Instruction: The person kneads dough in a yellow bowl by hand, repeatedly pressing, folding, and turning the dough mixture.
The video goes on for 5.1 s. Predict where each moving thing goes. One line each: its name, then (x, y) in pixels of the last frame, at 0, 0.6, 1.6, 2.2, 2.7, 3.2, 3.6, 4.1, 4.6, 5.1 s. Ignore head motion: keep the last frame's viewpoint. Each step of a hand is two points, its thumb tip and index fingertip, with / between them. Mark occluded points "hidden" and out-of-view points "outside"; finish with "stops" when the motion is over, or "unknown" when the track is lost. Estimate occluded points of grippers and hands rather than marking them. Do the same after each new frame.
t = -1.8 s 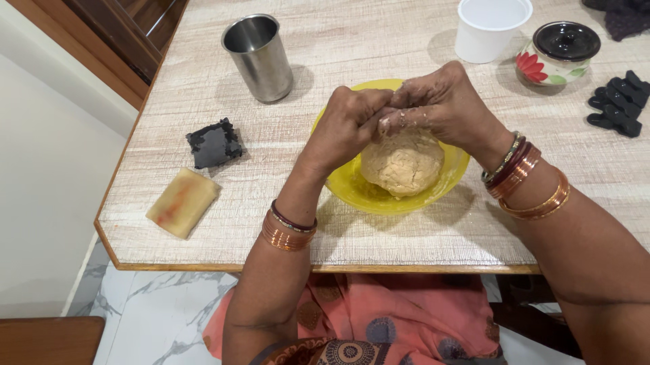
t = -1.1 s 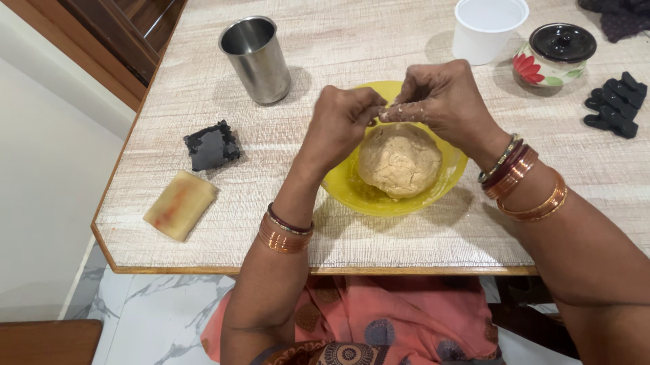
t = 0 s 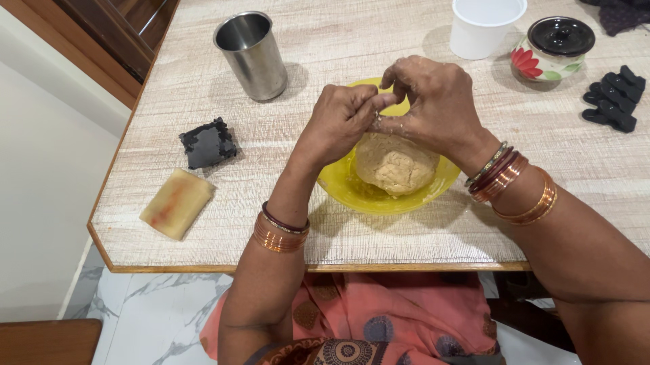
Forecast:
left hand: (387, 99)/(363, 121) (402, 131)/(413, 113) (405, 132)/(391, 113) (388, 110)/(402, 87) (370, 89)/(370, 78) (373, 106)/(369, 75) (381, 99)/(388, 85) (370, 85)/(381, 69) (385, 102)/(395, 81) (367, 78)/(387, 69)
right hand: (361, 122)/(388, 91) (384, 106)/(399, 88) (379, 106)/(394, 90) (389, 92)/(398, 82) (405, 80)/(371, 59) (384, 105)/(386, 86) (382, 99)/(382, 93) (384, 100)/(376, 90) (384, 93)/(386, 94) (380, 107)/(376, 92)

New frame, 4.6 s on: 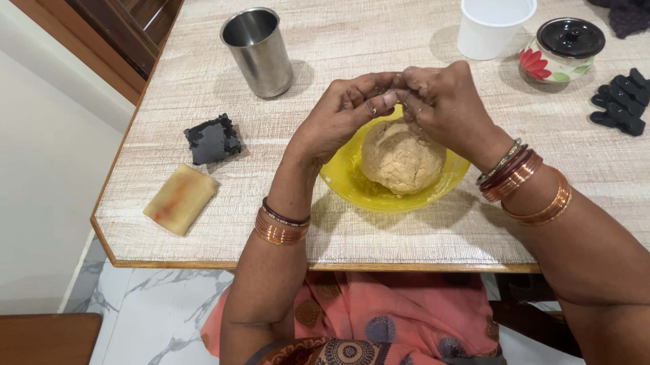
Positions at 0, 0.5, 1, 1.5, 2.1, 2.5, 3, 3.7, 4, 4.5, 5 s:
left hand: (392, 101)/(403, 80) (375, 77)/(395, 68) (391, 97)/(407, 87) (381, 88)/(399, 81) (386, 94)/(406, 85) (398, 105)/(414, 74) (383, 91)/(407, 86) (382, 95)/(382, 99) (393, 98)/(400, 112) (397, 103)/(380, 118) (361, 60)/(368, 65)
right hand: (391, 92)/(394, 93) (387, 106)/(383, 91) (392, 100)/(412, 98) (385, 101)/(392, 96) (389, 104)/(394, 106) (381, 121)/(387, 111) (390, 99)/(385, 97) (381, 127)/(377, 112) (379, 121)/(376, 113) (377, 135)/(371, 118) (382, 134)/(366, 105)

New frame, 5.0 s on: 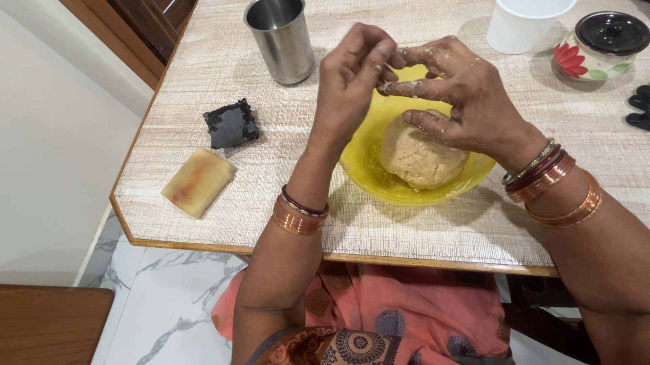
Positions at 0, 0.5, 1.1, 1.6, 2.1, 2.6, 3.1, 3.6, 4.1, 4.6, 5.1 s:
ball of dough: (425, 150) (425, 150) (425, 150) (425, 150) (423, 149) (429, 148) (417, 138) (414, 132) stops
yellow plastic bowl: (417, 136) (417, 136) (417, 136) (419, 135) (416, 132) (416, 132) (413, 131) (413, 129) (413, 128) (407, 129) (405, 128)
left hand: (390, 44)/(397, 51) (428, 101)/(404, 97) (393, 70)/(406, 54) (381, 66)/(382, 71) (372, 76)/(386, 76) (375, 74)/(390, 75) (375, 67)/(384, 79) (377, 61)/(385, 72) (378, 62)/(385, 73) (375, 62)/(382, 72) (373, 64)/(380, 72)
right hand: (407, 123)/(392, 92) (438, 94)/(414, 91) (410, 118)/(406, 87) (416, 97)/(407, 90) (408, 178)/(381, 111) (428, 177)/(395, 128) (403, 146)/(386, 127) (454, 59)/(442, 5) (432, 101)/(426, 38) (416, 109)/(413, 97) (426, 54)/(441, 88)

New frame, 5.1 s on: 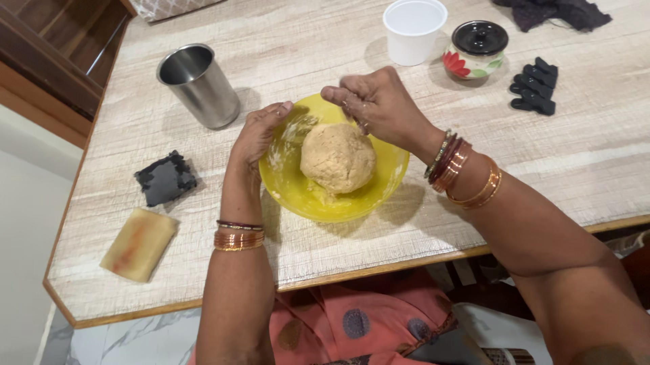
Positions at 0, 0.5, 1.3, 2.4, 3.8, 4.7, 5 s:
ball of dough: (338, 158) (335, 163) (324, 153) (332, 178) (363, 184) (333, 183) (322, 149)
right hand: (328, 92)/(352, 118) (355, 204)/(295, 168) (310, 181)/(295, 120) (326, 110)/(318, 112) (347, 207)/(329, 178) (339, 214)/(312, 172) (319, 182)/(305, 139)

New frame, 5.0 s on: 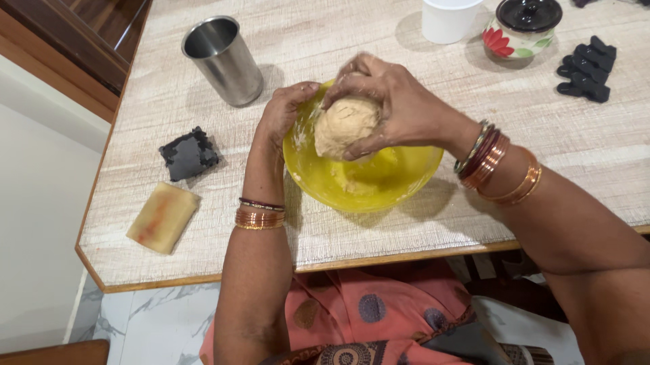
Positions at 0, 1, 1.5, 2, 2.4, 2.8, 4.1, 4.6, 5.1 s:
ball of dough: (350, 127) (356, 155) (352, 157) (374, 176) (370, 170) (370, 170) (370, 170) (358, 141) (383, 173)
yellow plastic bowl: (364, 145) (366, 144) (367, 145) (368, 147) (370, 148) (380, 148) (378, 147) (376, 150) (384, 149)
left hand: (316, 88)/(329, 93) (318, 89)/(329, 94) (320, 92)/(330, 97) (321, 94)/(332, 98) (323, 93)/(335, 98) (323, 95)/(338, 99) (321, 94)/(336, 101) (331, 93)/(345, 96) (338, 94)/(352, 100)
right hand: (346, 162)/(332, 116) (365, 69)/(370, 90) (345, 206)/(324, 139) (351, 206)/(328, 147) (349, 180)/(343, 153) (325, 196)/(307, 173) (362, 184)/(342, 122) (348, 150)/(343, 117) (381, 212)/(345, 159)

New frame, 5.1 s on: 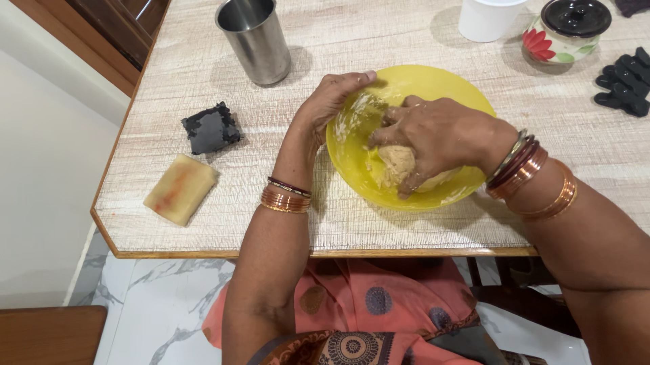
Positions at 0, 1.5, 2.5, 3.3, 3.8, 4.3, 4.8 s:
ball of dough: (414, 160) (413, 136) (439, 162) (389, 140) (414, 156) (410, 126) (400, 149)
left hand: (371, 74)/(382, 83) (368, 85)/(379, 82) (359, 88)/(389, 79) (361, 70)/(387, 78) (357, 92)/(384, 80) (353, 86)/(383, 81) (352, 83)/(381, 86)
right hand: (402, 200)/(371, 143) (409, 110)/(394, 102) (419, 186)/(407, 146) (383, 178)/(365, 111) (389, 187)/(380, 143) (388, 140)/(376, 104) (398, 195)/(360, 128)

